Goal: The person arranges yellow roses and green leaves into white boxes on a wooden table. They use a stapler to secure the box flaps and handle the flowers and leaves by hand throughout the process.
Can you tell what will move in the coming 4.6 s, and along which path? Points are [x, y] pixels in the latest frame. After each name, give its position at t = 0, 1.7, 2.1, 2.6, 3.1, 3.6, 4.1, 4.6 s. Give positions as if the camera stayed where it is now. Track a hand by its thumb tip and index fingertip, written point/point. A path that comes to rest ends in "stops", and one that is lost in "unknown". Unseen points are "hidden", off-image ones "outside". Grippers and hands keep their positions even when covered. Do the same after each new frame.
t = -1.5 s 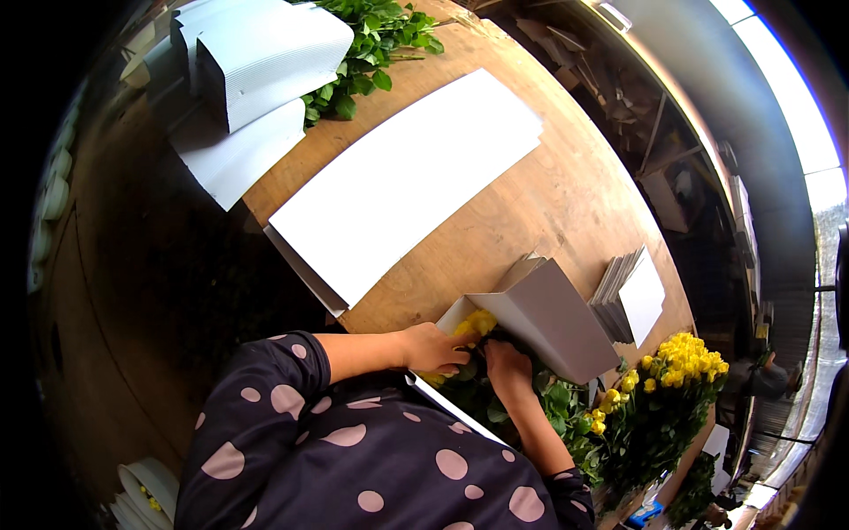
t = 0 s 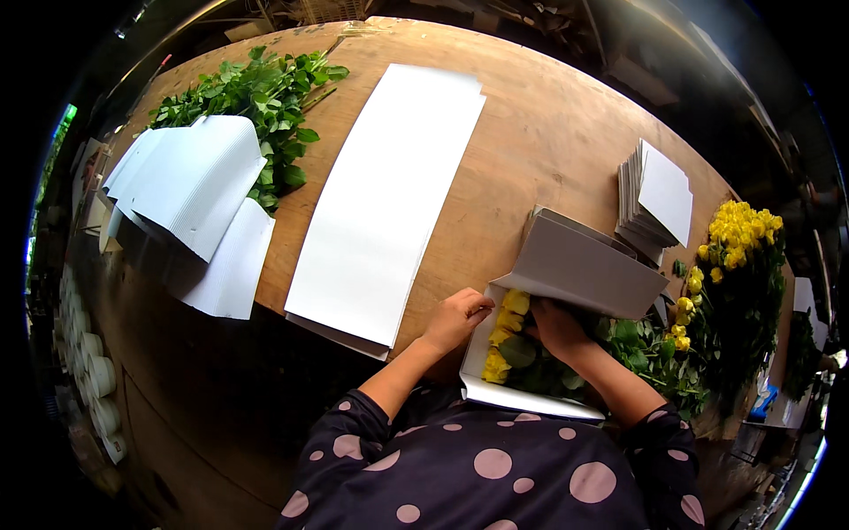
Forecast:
long white corrugated paper sheet: [385, 199] [385, 199] [385, 199] [385, 199] [385, 199] [385, 199] [381, 191] [383, 176]
row of yellow roses with leaves: [505, 337] [512, 351] [510, 348] [510, 342] [511, 341] [508, 349] [514, 376] [514, 376]
left hand: [490, 311]/[491, 304] [508, 342]/[519, 320] [508, 345]/[517, 322] [501, 356]/[518, 322] [501, 357]/[519, 322] [505, 350]/[520, 316] [407, 329]/[388, 294] [383, 314]/[379, 314]
right hand: [529, 334]/[532, 307] [519, 370]/[518, 364] [517, 369]/[517, 367] [519, 367]/[524, 367] [515, 381]/[518, 380] [516, 362]/[519, 357] [528, 325]/[527, 297] [467, 322]/[455, 330]

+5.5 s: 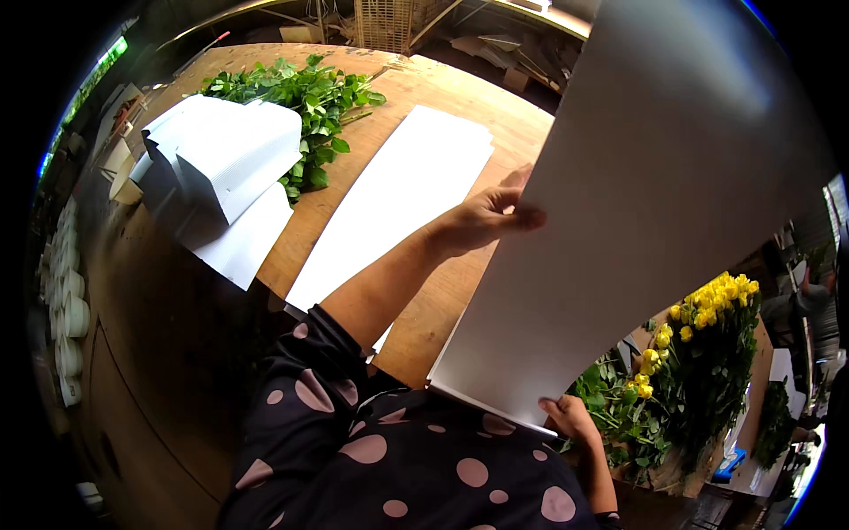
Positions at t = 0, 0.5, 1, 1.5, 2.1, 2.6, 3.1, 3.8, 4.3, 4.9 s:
long white corrugated paper sheet: [624, 225] [577, 277] [551, 298] [542, 296] [541, 308] [542, 317] stops
pair of yellow roses: hidden hidden hidden hidden hidden [639, 395] [675, 392] [728, 440] [707, 421] [494, 358]
left hand: [540, 219]/[557, 205] [508, 383]/[541, 358] [488, 395]/[518, 358] [487, 394]/[517, 359] [485, 393]/[514, 358] [479, 392]/[506, 358] [478, 392]/[504, 356] unknown
right hand: [543, 401]/[544, 408] [528, 410]/[538, 421] [528, 412]/[536, 420] [529, 350]/[531, 346] [505, 300]/[505, 295] [653, 405]/[651, 397] [677, 396]/[680, 384] [727, 431]/[735, 424] [701, 409]/[715, 395] [515, 365]/[516, 355]

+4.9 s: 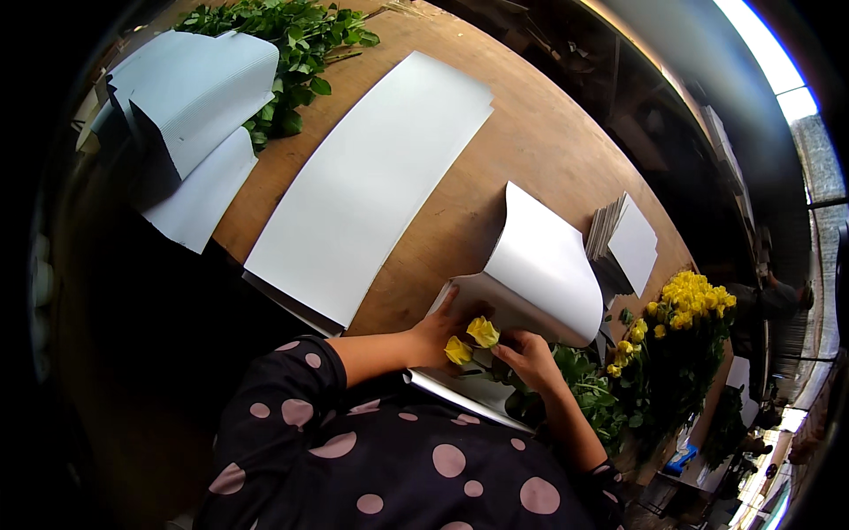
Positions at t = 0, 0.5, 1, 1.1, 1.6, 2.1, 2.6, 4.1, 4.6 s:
pair of yellow roses: [471, 342] [461, 345] [439, 364] [439, 366] [425, 370] [423, 369] [421, 365] [434, 372] [432, 372]
pair of yellow roses: hidden hidden hidden hidden [656, 337] [650, 362] [693, 399] [466, 322] [462, 324]
left hand: [460, 374]/[489, 333] [458, 379]/[490, 330] [452, 344]/[462, 345] [453, 356]/[460, 348] [435, 373]/[440, 352] [432, 373]/[438, 352] [432, 373]/[438, 348] [447, 375]/[458, 353] [442, 370]/[457, 359]
right hand: [493, 352]/[494, 340] [472, 369]/[487, 343] [453, 384]/[463, 362] [454, 383]/[463, 362] [603, 324]/[601, 318] [643, 370]/[648, 360] [690, 399]/[697, 394] [475, 350]/[483, 341] [468, 355]/[470, 351]

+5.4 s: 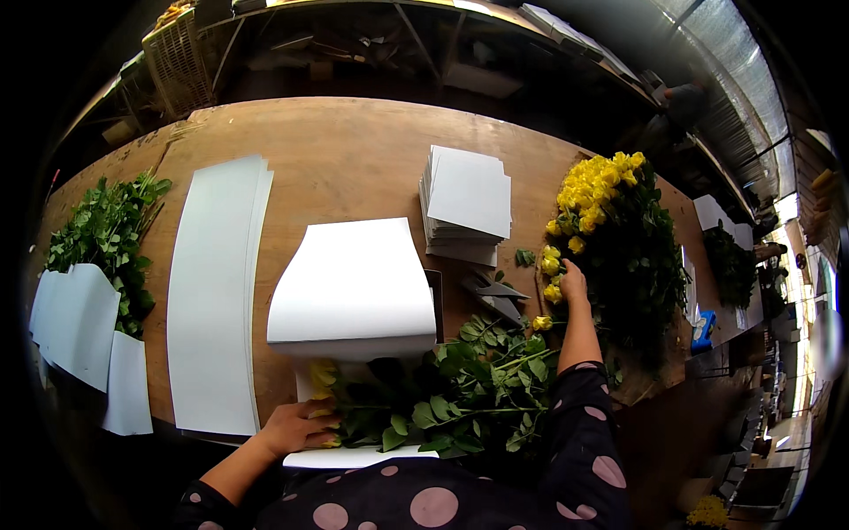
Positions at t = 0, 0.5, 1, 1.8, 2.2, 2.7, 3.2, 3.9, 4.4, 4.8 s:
pair of yellow roses: [322, 380] [322, 380] [322, 380] [322, 380] [322, 380] [326, 362] stops
single yellow rose: [552, 265] [685, 298] [637, 353] [338, 381] [330, 379] stops
left hand: [333, 438]/[340, 421] [334, 437]/[339, 423] [348, 440]/[348, 419] [353, 436]/[357, 415] [352, 435]/[355, 407] [351, 437]/[351, 409] [350, 436]/[346, 415] stops
right hand: [567, 275]/[565, 263] [679, 303]/[685, 296] [665, 360]/[671, 338] [367, 379]/[369, 357] [367, 376]/[366, 351] [373, 361]/[364, 342] [371, 359]/[356, 340] [368, 381]/[368, 377] [366, 381]/[366, 376] [366, 362]/[356, 348]

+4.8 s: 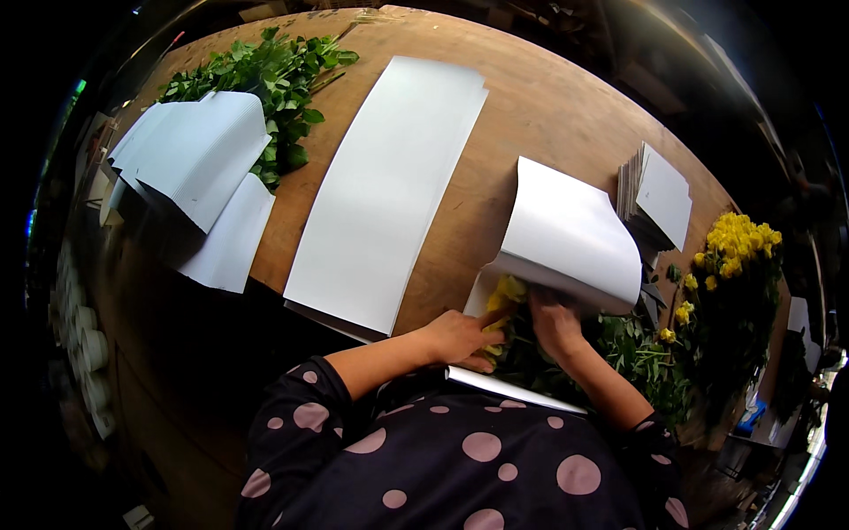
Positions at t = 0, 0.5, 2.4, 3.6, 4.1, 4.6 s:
long white corrugated paper sheet: [564, 272] [564, 272] [566, 268] [539, 338] [540, 341] [566, 343]
left hand: [489, 370]/[494, 342] [488, 370]/[494, 343] [502, 331]/[513, 318] [498, 317]/[501, 303] [490, 317]/[496, 308] [518, 375]/[533, 370]
right hand: [536, 304]/[532, 286] [532, 302]/[530, 287] [668, 233]/[659, 222] [526, 333]/[529, 274] [518, 340]/[521, 283] [515, 337]/[515, 289]

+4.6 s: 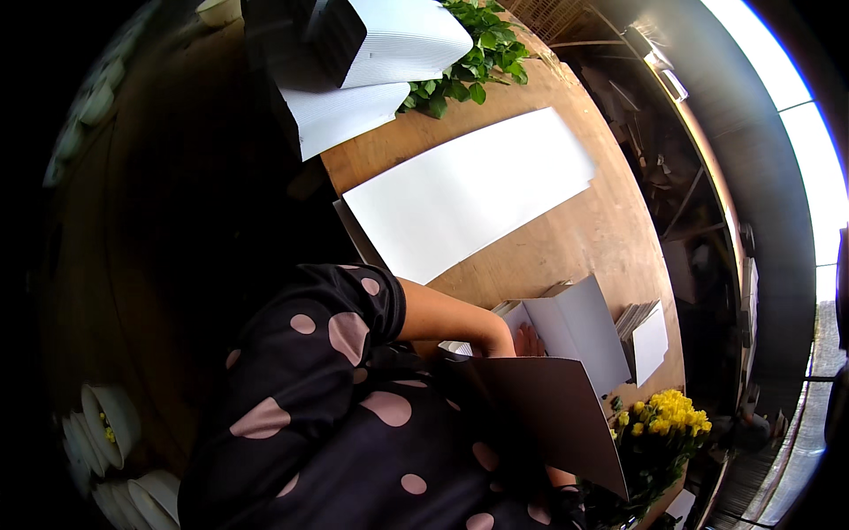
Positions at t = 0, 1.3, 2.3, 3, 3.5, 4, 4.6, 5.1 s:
long white corrugated paper sheet: [537, 397] [478, 377] [488, 371] [499, 376] [503, 360] [503, 358] [511, 367] [511, 367]
pair of yellow roses: hidden [612, 449] [635, 488] outside [522, 362] [496, 365] [504, 364] [496, 361]
left hand: [492, 398]/[496, 403] [454, 385]/[467, 383] [456, 386]/[467, 384] [461, 399]/[466, 393] [473, 408]/[466, 405] [467, 418]/[473, 405] [478, 400]/[477, 389] [449, 396]/[463, 380]
right hand: [495, 370]/[521, 335] [588, 454]/[591, 450] [621, 485]/[625, 482] [640, 525]/[648, 523] [501, 392]/[518, 371] [492, 400]/[502, 384] [489, 390]/[490, 383] [621, 436]/[620, 433]

